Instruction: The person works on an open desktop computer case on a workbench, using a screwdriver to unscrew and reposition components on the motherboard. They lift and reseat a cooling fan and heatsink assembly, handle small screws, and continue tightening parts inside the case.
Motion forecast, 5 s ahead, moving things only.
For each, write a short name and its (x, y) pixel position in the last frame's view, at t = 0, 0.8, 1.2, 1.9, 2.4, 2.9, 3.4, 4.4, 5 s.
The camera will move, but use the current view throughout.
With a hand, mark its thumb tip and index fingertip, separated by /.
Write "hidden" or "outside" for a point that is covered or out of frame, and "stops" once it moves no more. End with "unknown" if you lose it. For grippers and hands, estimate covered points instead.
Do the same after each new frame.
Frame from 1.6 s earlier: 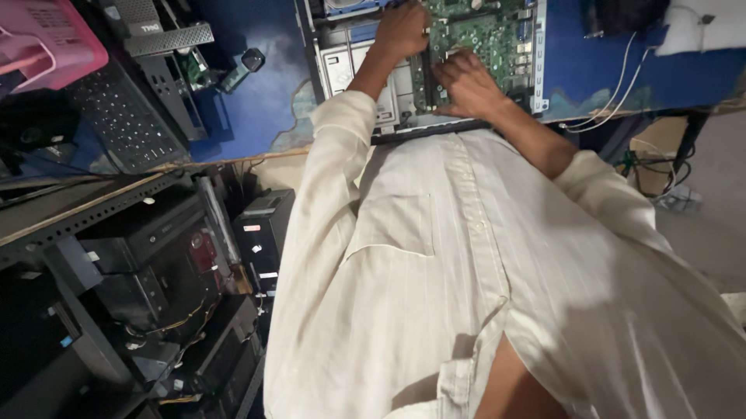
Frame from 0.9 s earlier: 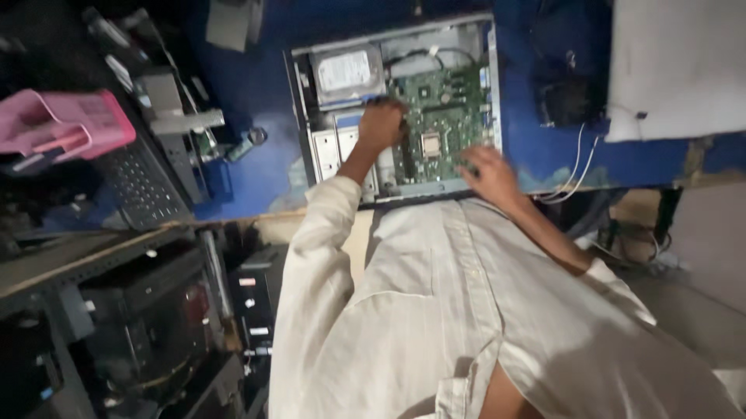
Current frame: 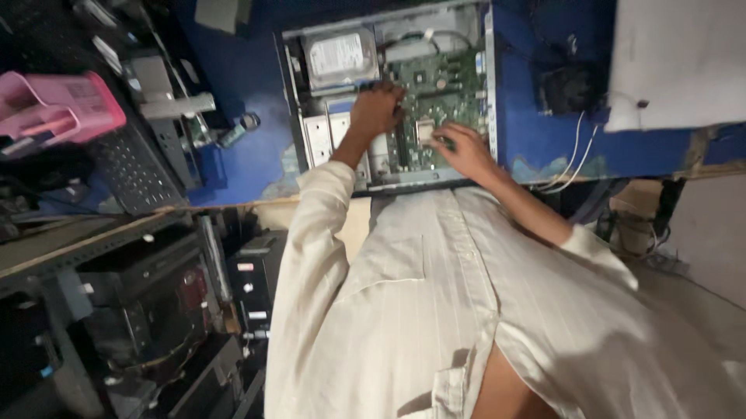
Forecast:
black CPU fan with heatsink: (571, 88) (571, 88) (571, 88) outside outside outside outside outside outside
left hand: (406, 108)/(405, 89) outside outside outside outside outside outside outside outside
right hand: (435, 142)/(438, 135) (404, 60)/(403, 38) outside outside outside outside outside outside outside

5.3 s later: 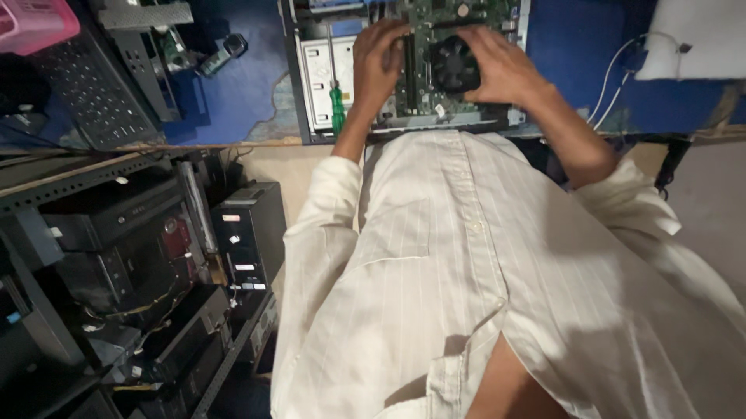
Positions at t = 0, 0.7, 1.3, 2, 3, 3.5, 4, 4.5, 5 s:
black CPU fan with heatsink: (455, 65) (401, 149) (360, 160) (289, 163) (275, 195) (276, 192) (278, 177) (298, 155) (308, 148)
green-handled screwdriver: (336, 99) (307, 164) (326, 149) (357, 198) (326, 228) (318, 219) (302, 195) (281, 182) (288, 172)
left hand: (398, 44)/(406, 27) (310, 153)/(298, 136) (317, 133)/(300, 111) (290, 160)/(302, 132) (274, 182)/(282, 171) (276, 177)/(284, 166) (278, 161)/(285, 148) (299, 152)/(309, 129) (297, 142)/(320, 125)
right hand: (468, 98)/(462, 30) (414, 174)/(404, 120) (370, 158)/(384, 107) (352, 209)/(362, 201) (321, 232)/(332, 225) (312, 224)/(321, 215) (295, 197)/(301, 186) (263, 190)/(277, 163) (271, 182)/(288, 151)

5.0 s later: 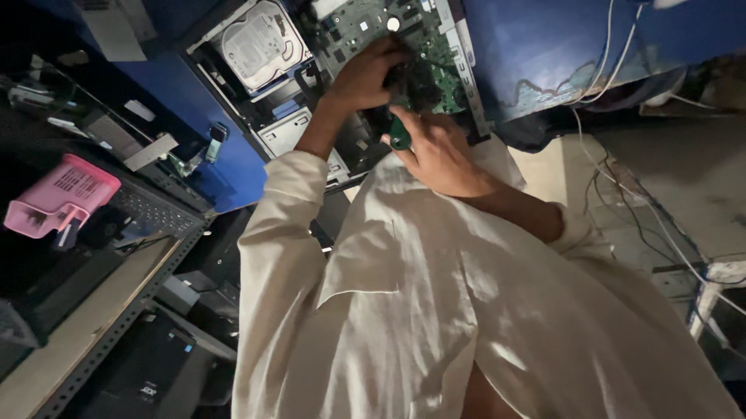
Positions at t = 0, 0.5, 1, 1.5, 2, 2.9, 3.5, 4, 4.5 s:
black CPU fan with heatsink: (403, 87) (407, 80) (415, 70) (433, 52) (446, 41) (465, 37) (482, 42) (492, 48) (491, 48)
green-handled screwdriver: (400, 128) (405, 121) (412, 105) (437, 85) (453, 71) (482, 60) (498, 75) (520, 80) (521, 80)
left hand: (391, 86)/(409, 56) (398, 82)/(410, 50) (402, 71)/(410, 39) (420, 52)/(427, 23) (427, 40)/(442, 5) (449, 35)/outside (464, 41)/(478, 7) (474, 49)/(487, 17) (474, 49)/(489, 17)
right hand: (387, 144)/(394, 106) (393, 136)/(402, 99) (401, 118)/(409, 82) (424, 102)/(432, 57) (439, 90)/(449, 45) (467, 76)/(481, 32) (484, 87)/(499, 56) (504, 94)/(517, 62) (505, 95)/(521, 62)

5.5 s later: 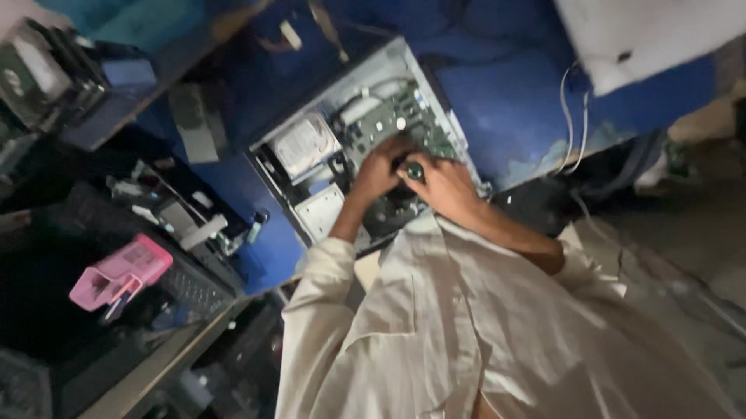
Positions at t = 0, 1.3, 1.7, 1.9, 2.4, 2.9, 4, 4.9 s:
black CPU fan with heatsink: (402, 186) (385, 165) (371, 160) (369, 158) (366, 142) (367, 142) (365, 131) (370, 133)
green-handled screwdriver: (414, 172) (391, 127) (368, 123) (360, 123) (352, 106) (352, 107) (348, 95) (354, 98)
left hand: (403, 168)/(409, 141) (369, 162)/(371, 145) (358, 149)/(354, 146) (355, 148)/(352, 145) (352, 135)/(348, 130) (355, 134)/(352, 130) (354, 123)/(352, 120) (357, 124)/(355, 122)
right hand: (401, 175)/(410, 160) (392, 140)/(390, 112) (370, 138)/(365, 110) (363, 138)/(353, 113) (357, 121)/(346, 99) (357, 122)/(347, 99) (353, 110)/(343, 87) (359, 113)/(348, 91)

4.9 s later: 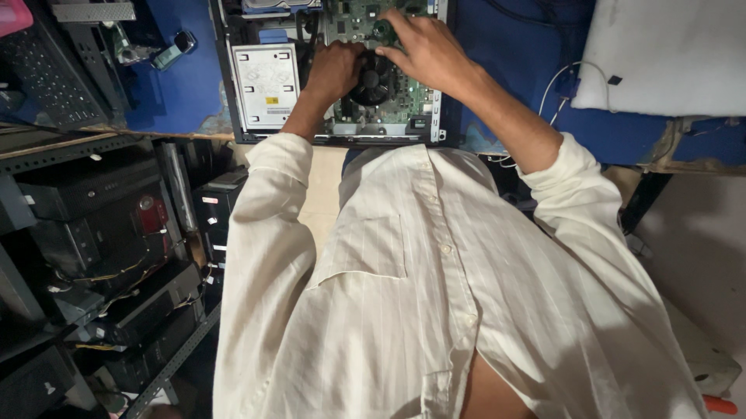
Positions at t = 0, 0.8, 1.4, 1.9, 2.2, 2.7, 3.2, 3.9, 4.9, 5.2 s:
black CPU fan with heatsink: (371, 79) (375, 68) (377, 66) (380, 64) (383, 62) (384, 56) (381, 48) (377, 45) outside outside
green-handled screwdriver: (385, 31) (392, 17) (394, 17) (396, 14) (397, 11) (401, 0) outside outside outside outside
left hand: (363, 60)/(361, 57) (368, 48)/(366, 45) (370, 47)/(369, 42) (373, 43)/(372, 39) (375, 42)/(375, 40) (377, 37)/(377, 30) (374, 28)/(372, 24) (371, 24)/(369, 21) outside outside
right hand: (381, 52)/(384, 18) (388, 39)/(391, 6) (390, 38)/(394, 4) (392, 35)/(395, 2) (393, 33)/(397, 2) (395, 23)/outside (393, 13)/outside (386, 12)/outside outside outside

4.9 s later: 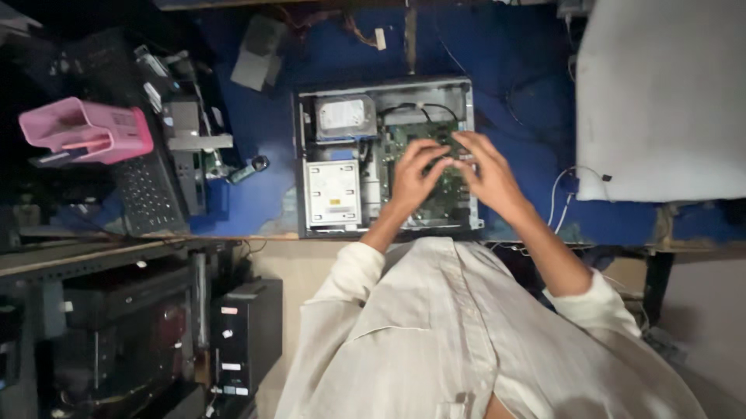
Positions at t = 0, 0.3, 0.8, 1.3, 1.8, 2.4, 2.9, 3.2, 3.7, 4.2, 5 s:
green-handled screwdriver: (455, 151) (464, 163) (465, 155) (459, 141) (455, 148) (443, 145) (446, 151) (441, 142) (429, 145) (432, 140) (436, 129)
left hand: (449, 164)/(446, 149) (467, 172)/(464, 152) (458, 163)/(460, 144) (455, 151)/(456, 137) (450, 160)/(452, 142) (457, 158)/(455, 133) (463, 143)/(451, 152) (460, 134)/(446, 145) (449, 157)/(450, 141) (446, 152)/(449, 135) (430, 145)/(436, 118)
right hand: (458, 168)/(454, 140) (465, 165)/(463, 148) (459, 158)/(471, 148) (457, 147)/(461, 135) (451, 150)/(459, 138) (432, 155)/(438, 126) (337, 195)/(412, 176) (350, 221)/(425, 206) (438, 152)/(426, 142) (426, 144)/(441, 132) (428, 131)/(452, 129)

